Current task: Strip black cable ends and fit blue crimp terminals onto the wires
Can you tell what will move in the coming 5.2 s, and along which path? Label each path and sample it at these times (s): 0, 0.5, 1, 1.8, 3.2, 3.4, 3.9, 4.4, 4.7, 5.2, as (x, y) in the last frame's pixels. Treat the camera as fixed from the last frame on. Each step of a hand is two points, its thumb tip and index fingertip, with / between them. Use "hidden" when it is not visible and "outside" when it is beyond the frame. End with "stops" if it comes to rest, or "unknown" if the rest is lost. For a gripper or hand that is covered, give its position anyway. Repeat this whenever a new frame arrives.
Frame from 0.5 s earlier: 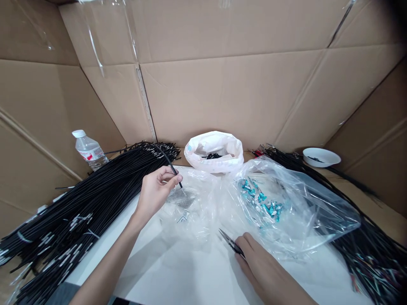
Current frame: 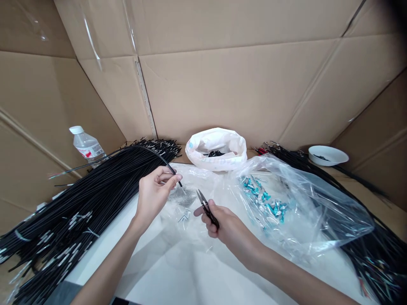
single black cable: (141, 147) (133, 149) (138, 149) (132, 154) (139, 153) (140, 152) (145, 153) (166, 143) (163, 145) (163, 141)
small black snips: (207, 209) (191, 204) (193, 205) (190, 197) (193, 202) (193, 201) (194, 200) (196, 201) (195, 204) (193, 201)
left hand: (183, 174)/(176, 177) (179, 175)/(174, 177) (179, 175)/(174, 179) (184, 179)/(179, 184) (187, 185)/(184, 189) (187, 185)/(184, 189) (187, 184)/(184, 187) (182, 179)/(180, 173) (181, 179)/(180, 174) (183, 182)/(184, 177)
right hand: (206, 196)/(199, 216) (187, 191)/(187, 210) (189, 188)/(188, 209) (188, 188)/(190, 205) (192, 195)/(194, 206) (191, 195)/(192, 204) (195, 194)/(194, 204) (192, 191)/(194, 207) (191, 193)/(193, 211) (188, 192)/(192, 207)

